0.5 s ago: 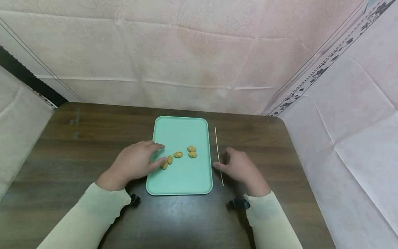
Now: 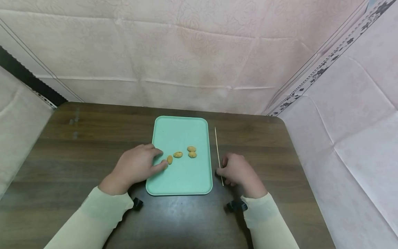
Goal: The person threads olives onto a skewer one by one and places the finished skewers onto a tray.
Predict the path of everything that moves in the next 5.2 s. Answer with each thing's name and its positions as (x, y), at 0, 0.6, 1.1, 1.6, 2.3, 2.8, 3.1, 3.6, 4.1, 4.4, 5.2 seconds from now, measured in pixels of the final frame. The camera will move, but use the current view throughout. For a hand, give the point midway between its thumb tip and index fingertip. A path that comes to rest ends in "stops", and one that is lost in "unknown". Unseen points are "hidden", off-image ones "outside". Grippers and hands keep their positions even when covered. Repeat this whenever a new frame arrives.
thin wooden skewer: (219, 156) (219, 156) (220, 155) (225, 149) (209, 137) (193, 147) (187, 149) (186, 151) (186, 151) (185, 152) (183, 153)
yellow olive: (164, 164) (164, 162) (163, 160) (163, 148) (163, 136) (155, 133) (152, 133) stops
left hand: (162, 160) (164, 165) (163, 163) (164, 148) (162, 135) (154, 133) (150, 132) (153, 135) stops
right hand: (219, 170) (219, 174) (221, 174) (226, 162) (220, 150) (204, 156) (200, 159) (199, 162) (198, 162) (198, 162) (195, 164)

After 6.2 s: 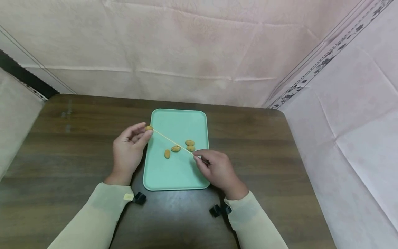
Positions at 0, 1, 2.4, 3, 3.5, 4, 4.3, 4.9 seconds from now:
thin wooden skewer: (181, 147) (174, 153) (167, 157) (167, 155) (171, 150) stops
yellow olive: (149, 129) (142, 132) (137, 136) (148, 139) (160, 145) (172, 151) (177, 155) (181, 160)
left hand: (146, 127) (144, 124) (138, 137) (150, 140) (165, 146) (177, 152) (181, 157) (185, 162)
right hand: (193, 157) (185, 163) (180, 169) (179, 168) (183, 164) stops

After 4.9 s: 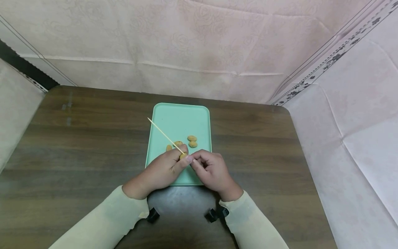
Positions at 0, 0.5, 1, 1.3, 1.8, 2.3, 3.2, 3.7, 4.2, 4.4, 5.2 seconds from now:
thin wooden skewer: (174, 144) (175, 140) (198, 123) (202, 123) (203, 122) (201, 125) (189, 136) (189, 138) (189, 139) stops
yellow olive: (183, 157) (184, 150) (205, 137) (210, 136) (210, 136) (208, 138) (201, 144) (201, 146) (200, 148) (199, 150) (196, 150)
yellow olive: (193, 144) (193, 144) (193, 144) (193, 144) (190, 140) (188, 137) (161, 121) stops
left hand: (187, 159) (190, 151) (184, 144) (191, 145) (194, 146) (189, 137) (160, 120) (158, 119) (158, 119) (159, 120) (156, 118)
right hand: (187, 161) (190, 154) (209, 141) (212, 140) (214, 140) (212, 141) (205, 150) (205, 151) (204, 153) (203, 153) (199, 153)

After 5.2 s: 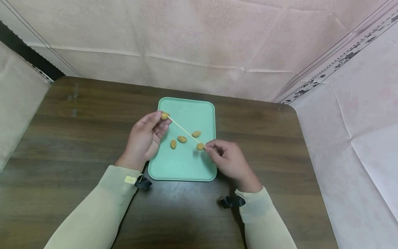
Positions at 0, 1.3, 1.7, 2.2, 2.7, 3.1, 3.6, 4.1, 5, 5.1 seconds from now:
thin wooden skewer: (191, 136) (191, 138) (191, 137) (191, 136) (191, 135) (191, 136) (191, 137) (189, 131) (198, 125) (198, 125)
yellow olive: (200, 147) (202, 149) (202, 149) (202, 148) (203, 147) (202, 147) (202, 147) (198, 140) (208, 133) (208, 133)
yellow olive: (164, 116) (169, 121) (174, 126) (182, 132) (191, 138) (196, 142) (197, 143) (194, 136) (202, 129) (202, 128)
left hand: (161, 113) (166, 119) (172, 124) (181, 132) (190, 138) (193, 142) (194, 143) (189, 135) (174, 142) (174, 140)
right hand: (204, 149) (205, 150) (205, 150) (205, 150) (206, 149) (205, 149) (205, 149) (206, 144) (212, 139) (212, 138)

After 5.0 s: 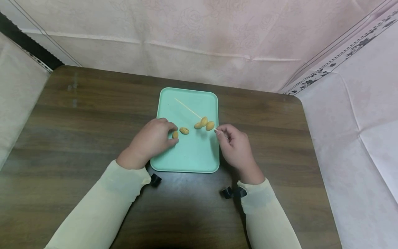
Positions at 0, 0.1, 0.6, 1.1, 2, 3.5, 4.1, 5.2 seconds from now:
thin wooden skewer: (200, 118) (200, 117) (198, 120) (195, 125) (194, 126) stops
yellow olive: (210, 126) (210, 125) (210, 129) (207, 133) (206, 134) (205, 135) stops
yellow olive: (204, 121) (205, 120) (204, 123) (201, 128) (199, 130) (198, 131) (199, 130) (195, 131)
yellow olive: (175, 135) (176, 133) (172, 113) (164, 105) stops
left hand: (175, 135) (176, 133) (172, 113) (164, 104) stops
right hand: (215, 131) (215, 131) (213, 136) (213, 140) (211, 141) stops

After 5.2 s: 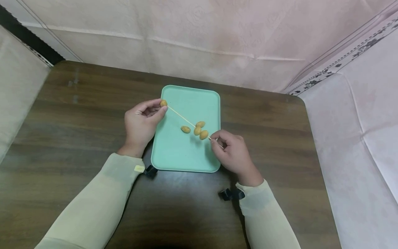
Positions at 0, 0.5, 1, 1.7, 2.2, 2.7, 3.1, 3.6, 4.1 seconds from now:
thin wooden skewer: (193, 126) (193, 128) (193, 128) (193, 127) (191, 125) (185, 129) (182, 131) stops
yellow olive: (204, 135) (202, 136) (201, 136) (201, 136) (199, 135) (193, 140) stops
yellow olive: (197, 130) (196, 131) (195, 131) (195, 131) (193, 130) (187, 135) (184, 137) stops
yellow olive: (164, 103) (165, 104) (166, 104) (166, 104) (163, 104) (154, 105) (153, 106) (153, 108) (155, 109)
left hand: (163, 104) (165, 104) (165, 104) (165, 104) (158, 101) (156, 104) (153, 103) (150, 106) (152, 107)
right hand: (210, 140) (207, 141) (207, 141) (206, 141) (205, 141) (199, 145) (196, 148) stops

